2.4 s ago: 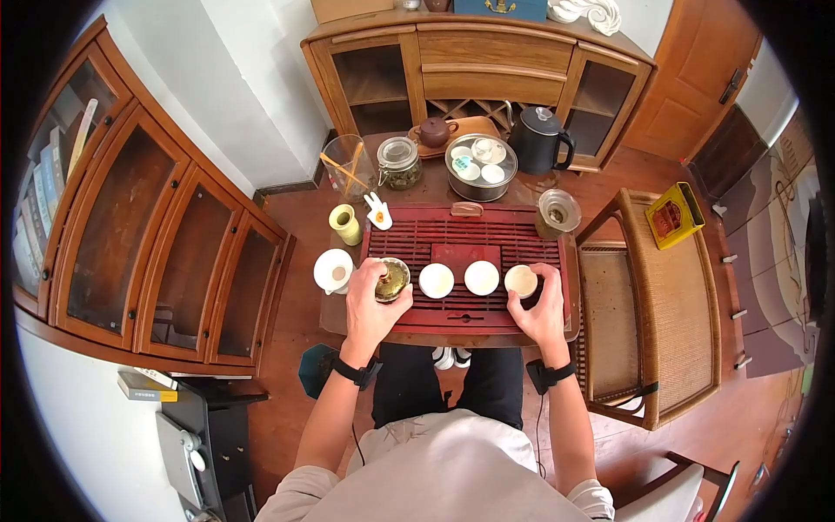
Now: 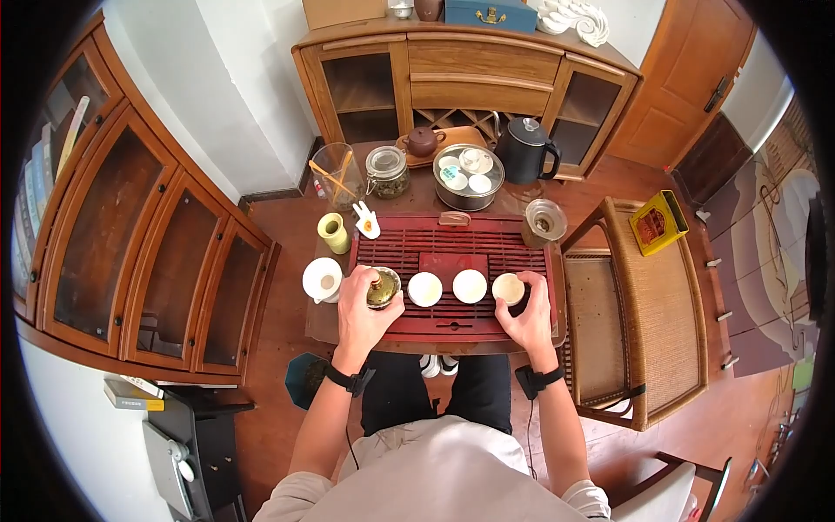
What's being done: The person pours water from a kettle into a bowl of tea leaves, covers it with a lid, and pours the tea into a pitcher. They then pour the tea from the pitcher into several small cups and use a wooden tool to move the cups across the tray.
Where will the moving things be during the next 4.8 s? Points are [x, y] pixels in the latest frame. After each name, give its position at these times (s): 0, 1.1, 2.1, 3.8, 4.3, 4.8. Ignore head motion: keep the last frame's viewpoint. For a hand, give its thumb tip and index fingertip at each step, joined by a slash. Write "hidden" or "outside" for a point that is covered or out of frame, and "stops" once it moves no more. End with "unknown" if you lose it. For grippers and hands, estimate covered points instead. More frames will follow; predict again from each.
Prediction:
left hand: [397, 296]/[378, 278] [394, 313]/[376, 300] [396, 311]/[380, 297] [391, 306]/[369, 290] [396, 301]/[376, 284] [396, 311]/[377, 297]

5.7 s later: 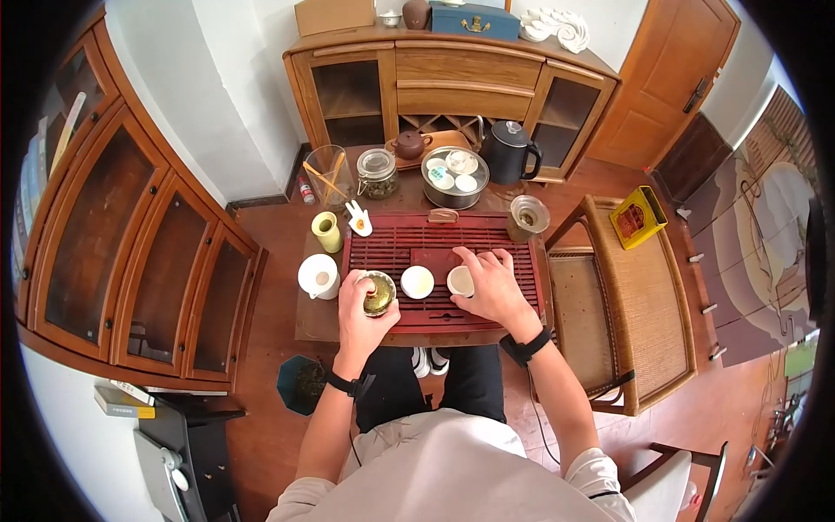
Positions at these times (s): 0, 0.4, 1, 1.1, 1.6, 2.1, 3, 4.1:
right hand: [457, 299]/[459, 249] [427, 301]/[424, 255] [422, 298]/[418, 256] [438, 292]/[446, 250] [540, 275]/[547, 269] [529, 281]/[535, 273] stops

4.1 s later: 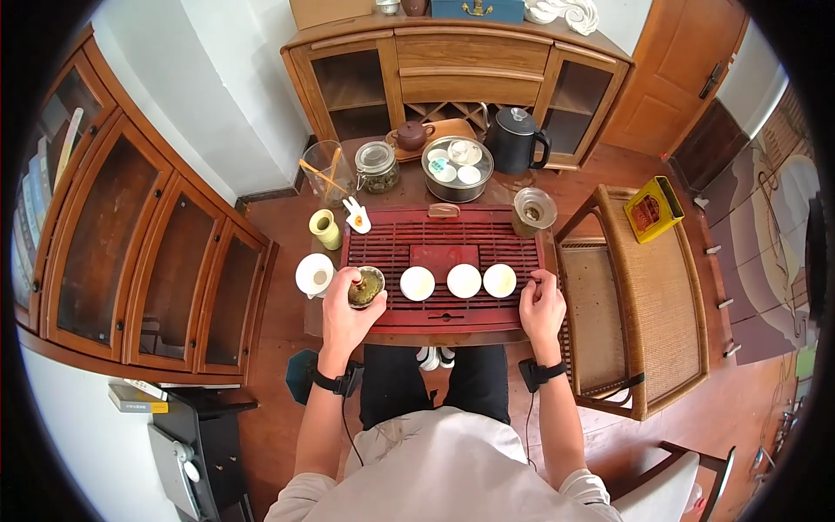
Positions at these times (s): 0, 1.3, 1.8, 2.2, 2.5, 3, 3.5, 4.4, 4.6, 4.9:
left hand: [380, 294]/[359, 280] [379, 292]/[360, 276] [386, 310]/[368, 292] [381, 299]/[360, 285] [384, 302]/[363, 288] [383, 304]/[361, 290] [386, 306]/[364, 293] [393, 309]/[370, 288] stops

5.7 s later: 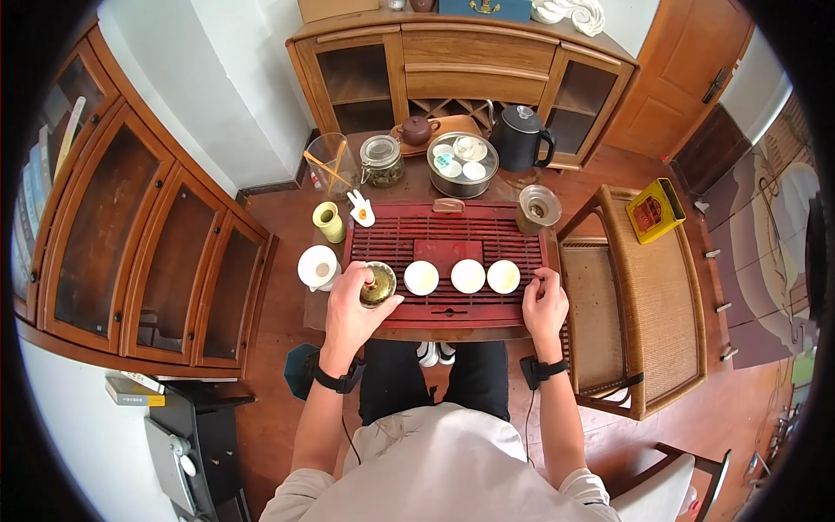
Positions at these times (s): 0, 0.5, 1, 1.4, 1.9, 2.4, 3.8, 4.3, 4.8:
left hand: [396, 301]/[370, 284] [399, 299]/[376, 280] [395, 301]/[371, 279] [377, 289]/[364, 272] stops

